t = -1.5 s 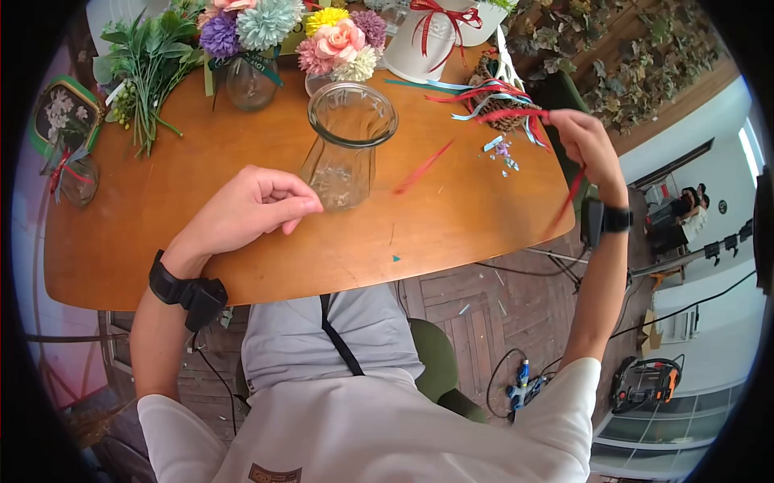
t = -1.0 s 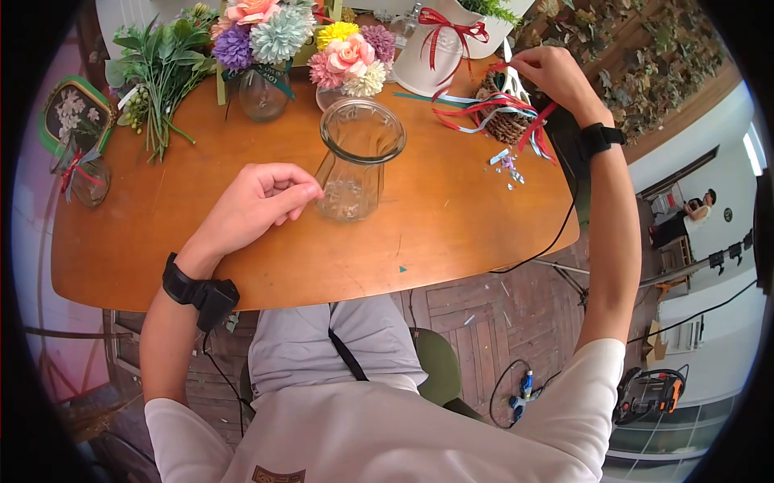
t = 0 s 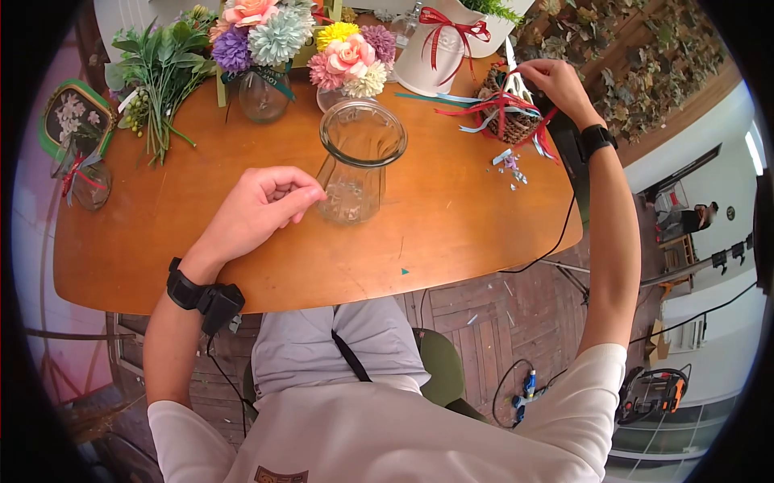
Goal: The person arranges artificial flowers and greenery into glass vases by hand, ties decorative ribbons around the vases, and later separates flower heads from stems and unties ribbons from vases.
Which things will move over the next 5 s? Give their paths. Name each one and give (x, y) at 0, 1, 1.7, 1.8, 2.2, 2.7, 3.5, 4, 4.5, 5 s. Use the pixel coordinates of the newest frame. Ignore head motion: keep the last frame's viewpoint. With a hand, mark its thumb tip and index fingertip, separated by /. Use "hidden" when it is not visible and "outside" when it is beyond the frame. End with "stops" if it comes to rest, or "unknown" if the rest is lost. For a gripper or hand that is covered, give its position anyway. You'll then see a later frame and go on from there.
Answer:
plain clear glass vase: (357, 162) (357, 162) (357, 162) (357, 162) (326, 163) (196, 146) (189, 143) stops
glass vase with blue bow: (87, 180) (87, 180) (87, 180) (87, 180) (87, 180) (87, 180) (84, 175) (82, 210) (313, 166) (338, 155)
red ribbon: (509, 82) (509, 105) hidden hidden hidden hidden hidden hidden hidden hidden
red ribbon: (75, 173) (75, 173) (75, 173) (75, 173) (75, 173) (75, 173) (86, 177) (76, 209) (318, 177) (340, 166)
left hand: (315, 193)/(321, 203) (311, 188)/(317, 196) (314, 184)/(312, 167) (327, 197)/(319, 153) (327, 218)/(311, 151) (196, 180)/(190, 140) (76, 160)/(77, 157) (64, 206)/(67, 183) (327, 170)/(319, 121) (358, 186)/(349, 124)
right hand: (525, 72)/(525, 72) (554, 117)/(557, 125) (538, 119)/(538, 138) (495, 149)/(494, 148) (350, 216)/(353, 161) (235, 205)/(230, 147) (297, 187)/(289, 181) (300, 193)/(290, 190) (372, 150)/(353, 157) (381, 170)/(380, 167)

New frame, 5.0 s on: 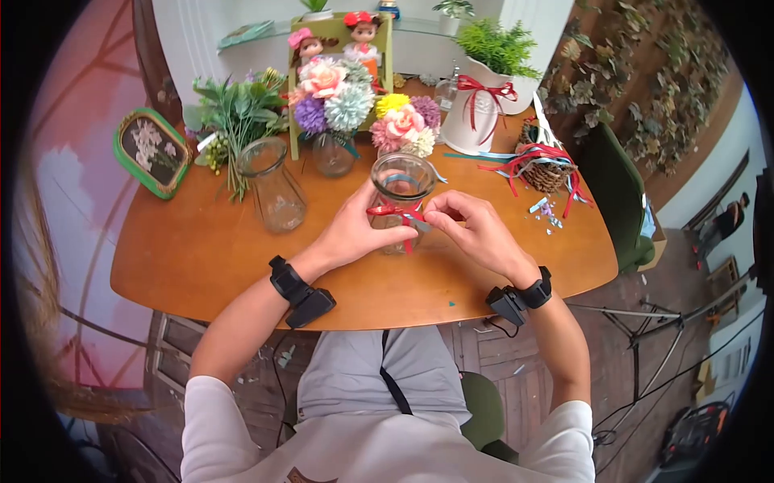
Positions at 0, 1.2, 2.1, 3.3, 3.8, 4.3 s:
red ribbon: (399, 214) (395, 226) (400, 225) (454, 221) (447, 240) (538, 167)
left hand: (413, 227)/(406, 180) (387, 205)/(395, 172) (385, 206)/(395, 168) (397, 255)/(392, 228) (399, 240)/(401, 236) (402, 233)/(405, 229)
right hand: (431, 216)/(431, 214) (418, 221)/(412, 209) (421, 219)/(415, 210) (467, 223)/(470, 213) (497, 244)/(489, 243) (579, 151)/(574, 157)

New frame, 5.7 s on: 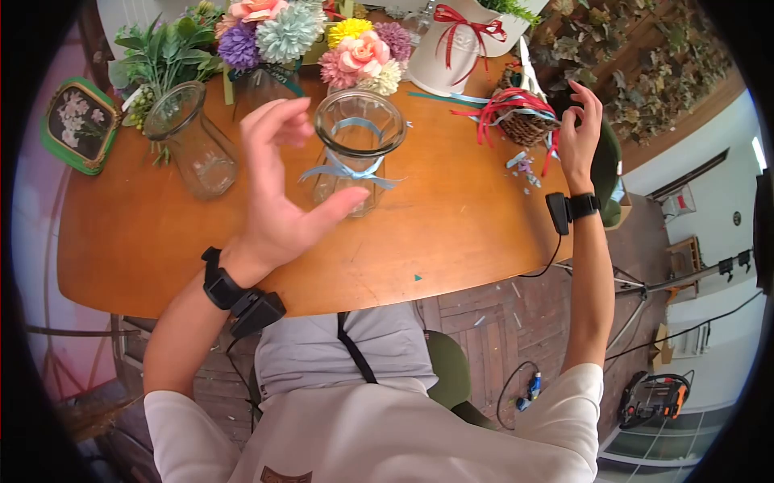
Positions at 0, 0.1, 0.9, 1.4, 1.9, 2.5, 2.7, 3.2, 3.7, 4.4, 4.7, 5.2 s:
plain clear glass vase: (195, 142) (195, 142) (195, 142) (195, 142) (195, 142) (195, 142) (195, 142) (209, 140) (174, 175) (97, 164) stops
glass vase with blue bow: (353, 155) (353, 155) (329, 127) stops
left hand: (356, 194)/(303, 99) (364, 191)/(313, 92) (341, 150)/(328, 109) (344, 149)/(326, 112) (341, 148)/(327, 112) (318, 188)/(276, 113) (215, 196)/(166, 152) (220, 158)/(200, 113) (179, 201)/(161, 150) (94, 169)/(89, 146) (89, 201)/(79, 182) (316, 171)/(306, 115)
right hand: (570, 110)/(568, 87) (525, 122)/(517, 99) (407, 161)/(392, 154) (406, 161)/(393, 156) (406, 160)/(394, 156) (406, 160)/(394, 157) (405, 161)/(393, 159) (404, 161)/(393, 158) (404, 160)/(393, 159) stops

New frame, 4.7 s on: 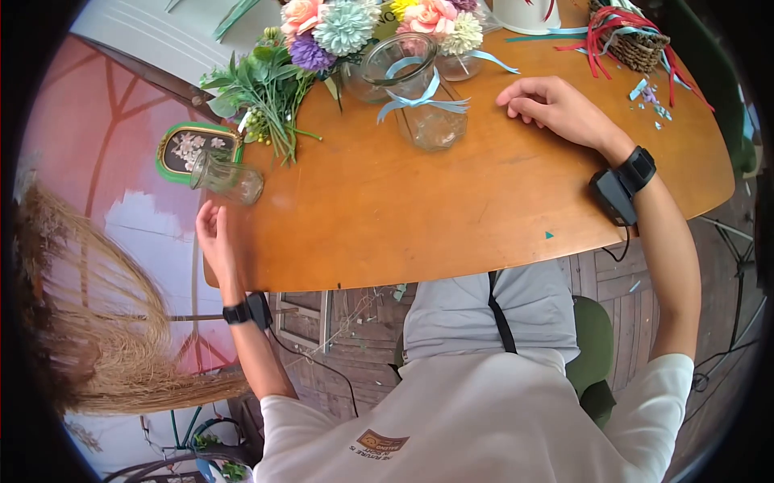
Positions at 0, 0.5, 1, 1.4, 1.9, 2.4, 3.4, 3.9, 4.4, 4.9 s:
glass vase with blue bow: (418, 93) (420, 94) (427, 103) (432, 107) (428, 111) stops
greenery bunch with yellow buds: (261, 87) (261, 87) (261, 87) (261, 87) (261, 87) (261, 87) (261, 87) (261, 81) (217, 61) (192, 61)
left hand: (225, 208)/(213, 196) (419, 138)/(399, 89) (435, 146)/(424, 99) (439, 158)/(419, 103) (440, 160)/(420, 101) (440, 161)/(421, 94) (350, 129)/(354, 120) (286, 123)/(272, 139) (254, 109)/(252, 127) (234, 102)/(250, 108)

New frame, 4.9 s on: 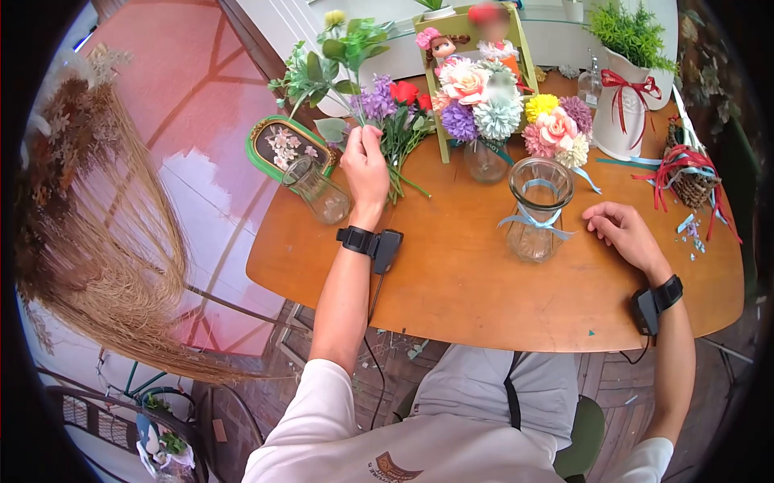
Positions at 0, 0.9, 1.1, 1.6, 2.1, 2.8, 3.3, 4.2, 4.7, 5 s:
greenery bunch with yellow buds: (335, 68) (424, 119) (439, 124) (442, 52) (448, 19) (443, 63) outside (557, 84) (526, 121) (526, 123)
left hand: (368, 128)/(378, 140) (435, 167)/(431, 152) (457, 167)/(448, 142) (437, 155)/(429, 143) (454, 161)/(436, 154) (447, 164)/(448, 149) (459, 165)/(461, 152) (471, 173)/(475, 169) (481, 181)/(482, 167) (494, 194)/(492, 167)
right hand: (595, 220)/(586, 221) (602, 183)/(592, 179) (581, 126)/(568, 114) (452, 155)/(435, 130) (431, 113)/(438, 113) (462, 144)/(449, 119) (449, 72)/(456, 71) (547, 156)/(549, 158) (547, 166)/(542, 153) (549, 158)/(541, 139)

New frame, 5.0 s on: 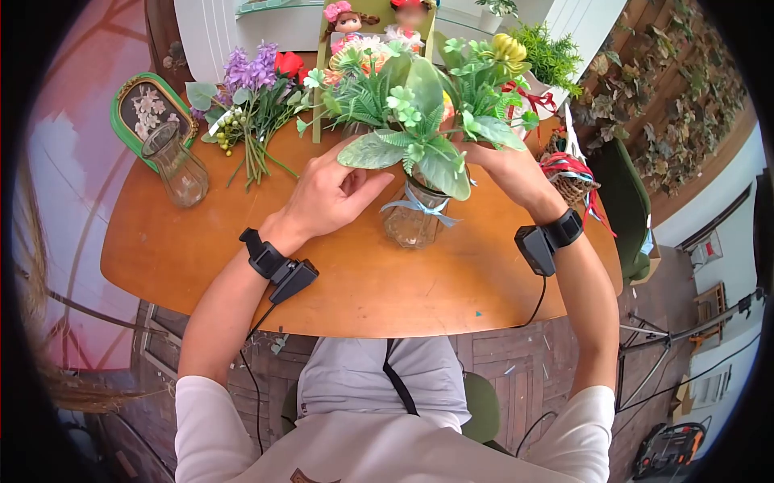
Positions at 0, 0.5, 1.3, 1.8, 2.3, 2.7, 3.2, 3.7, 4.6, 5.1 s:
glass vase with blue bow: (421, 203) (421, 203) (421, 203) (421, 203) (443, 207) stops
greenery bunch with yellow buds: (426, 111) (445, 109) (454, 104) (447, 105) (463, 112) (464, 117) (462, 104) (466, 107) (467, 116) (467, 116)
left hand: (384, 177)/(385, 149) (378, 176)/(392, 152) (381, 175)/(392, 156) (403, 226)/(401, 178) (430, 235)/(422, 194) (431, 236)/(426, 194) (433, 236)/(428, 195) (433, 236)/(429, 191) (350, 153)/(346, 145) (263, 140)/(249, 127)
right hand: (453, 147)/(444, 128) (462, 153)/(453, 133) (464, 151)/(457, 138) (459, 158)/(451, 132) (477, 161)/(468, 143) (485, 161)/(471, 148) (478, 156)/(464, 147) (480, 161)/(467, 145) (540, 143)/(496, 143) (519, 144)/(480, 155)

